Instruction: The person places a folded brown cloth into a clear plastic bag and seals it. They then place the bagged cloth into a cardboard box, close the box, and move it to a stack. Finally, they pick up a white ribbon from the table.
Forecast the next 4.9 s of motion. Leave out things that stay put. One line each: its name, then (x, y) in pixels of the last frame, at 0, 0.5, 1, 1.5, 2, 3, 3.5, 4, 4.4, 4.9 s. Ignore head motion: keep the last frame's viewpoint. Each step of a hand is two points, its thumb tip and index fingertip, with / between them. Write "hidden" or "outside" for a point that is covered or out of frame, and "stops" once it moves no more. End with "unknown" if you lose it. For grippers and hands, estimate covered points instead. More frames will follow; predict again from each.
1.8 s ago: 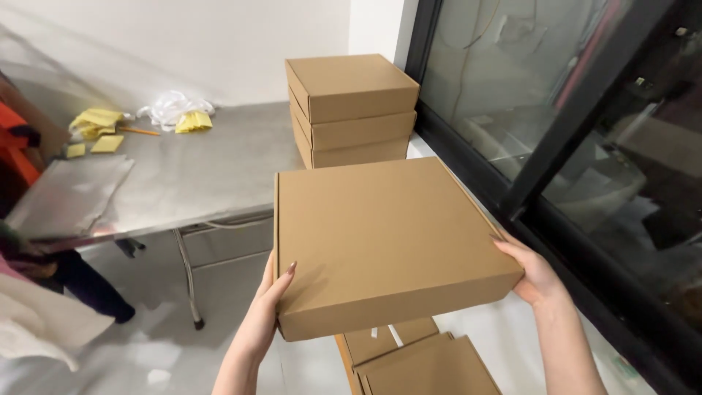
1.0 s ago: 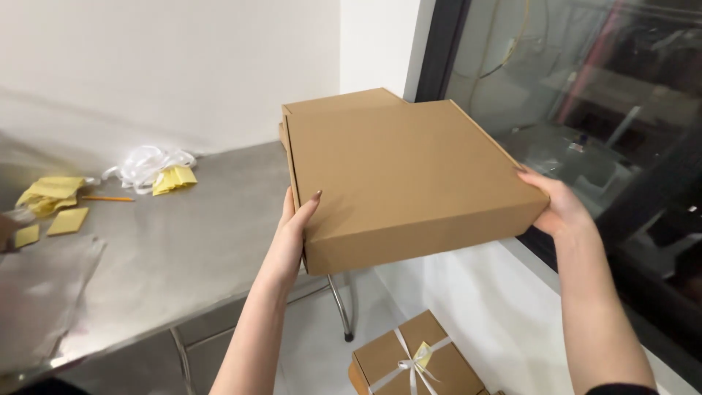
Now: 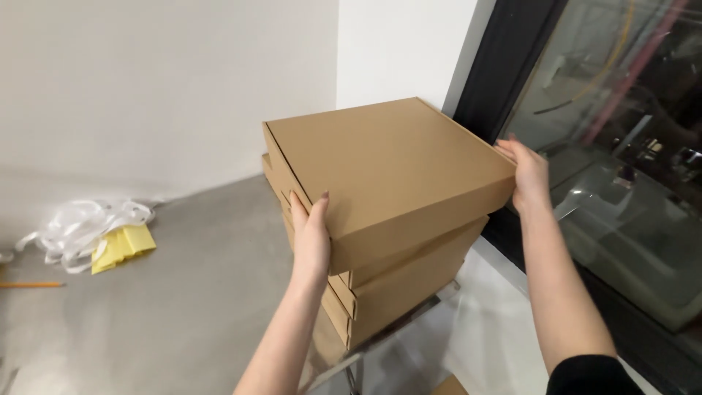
brown cardboard box: (386, 176) (381, 165) (389, 160) (397, 158) (313, 155) stops
left hand: (329, 193)/(292, 192) (345, 192)/(303, 189) (343, 195)/(302, 193) (299, 250)/(277, 249) (172, 355)/(143, 354) outside outside outside/(23, 394) outside outside
right hand: (509, 141)/(500, 142) (481, 134)/(489, 134) (439, 169)/(445, 154) (340, 256)/(361, 209) (180, 362)/(186, 303) outside/(123, 355) (127, 375)/(143, 335) (121, 373)/(134, 334) stops

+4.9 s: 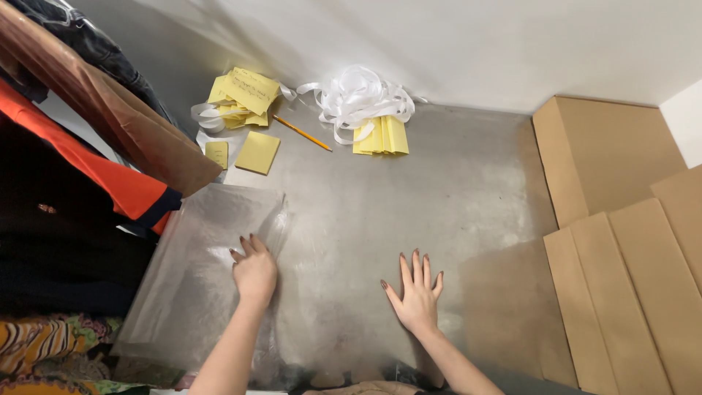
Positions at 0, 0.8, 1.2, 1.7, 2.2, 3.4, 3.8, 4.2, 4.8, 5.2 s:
brown cardboard box: (603, 154) (603, 154) (603, 154) (603, 154) (603, 154) (609, 145) stops
stack of clear plastic bags: (203, 274) (212, 242) stops
left hand: (260, 256)/(248, 236) (332, 263)/(315, 239) (332, 263)/(315, 238) (362, 247)/(344, 223) (397, 230)/(382, 205) (397, 224)/(385, 200) stops
right hand: (385, 284)/(401, 255) (386, 281)/(403, 253) (386, 278)/(403, 251) (415, 262)/(425, 244) (557, 190)/(551, 201) (593, 160)/(577, 165) (586, 179)/(566, 193) (596, 176)/(574, 186) (613, 169)/(597, 176) (604, 169)/(573, 179)

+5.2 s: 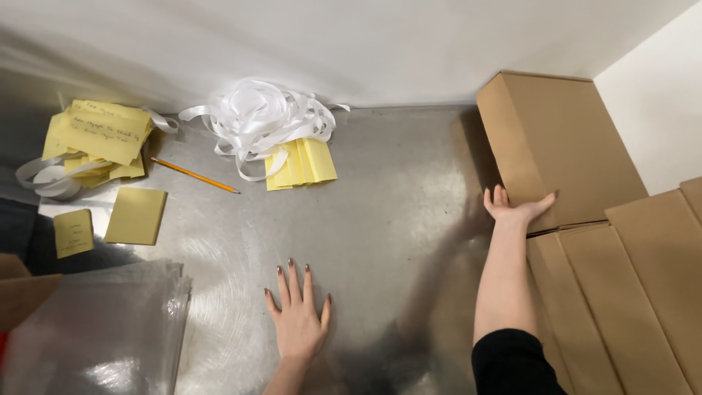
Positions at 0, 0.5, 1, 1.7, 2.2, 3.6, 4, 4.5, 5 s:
white ribbon: (262, 118) (262, 118) (262, 118) (262, 118) (262, 118) (237, 229) (277, 271) (272, 280) (294, 320)
left hand: (328, 297)/(308, 267) (327, 297)/(305, 269) (312, 316)/(294, 289) (251, 385)/(227, 360) (233, 365)/(205, 341) (268, 349)/(226, 317) (315, 317)/(318, 313) (302, 345)/(299, 345) (250, 381)/(243, 386)
right hand: (555, 192)/(521, 195) (515, 184)/(488, 187) (351, 291)/(372, 265) (308, 370)/(323, 333) (302, 289)/(307, 273) (349, 329)/(347, 340) (478, 375)/(470, 368) (385, 365)/(381, 304) (450, 279)/(445, 286)

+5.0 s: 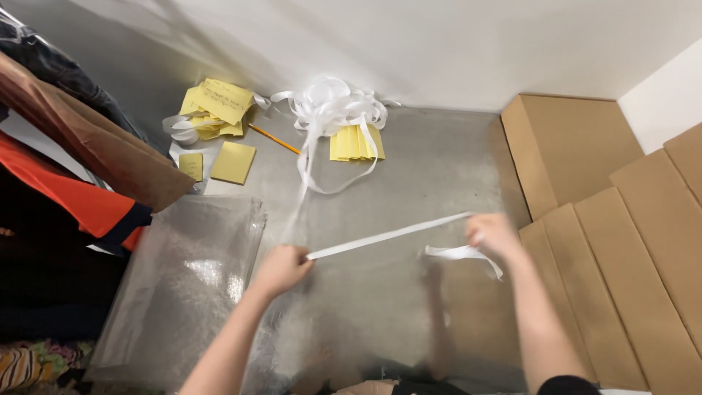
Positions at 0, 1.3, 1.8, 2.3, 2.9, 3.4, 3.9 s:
white ribbon: (340, 244) (327, 245) (285, 260) (295, 266) (319, 253) (333, 247) (333, 247)
left hand: (310, 263)/(304, 268) (245, 274)/(240, 294) (219, 276)/(214, 293) (219, 273)/(217, 281) (194, 259)/(187, 277) (255, 255)/(237, 236) (289, 262)/(275, 240)
right hand: (469, 226)/(464, 231) (494, 211)/(495, 208) (440, 230)/(456, 202) (332, 271)/(327, 254) (479, 240)/(474, 241) (451, 237)/(466, 210) (432, 245)/(442, 229)

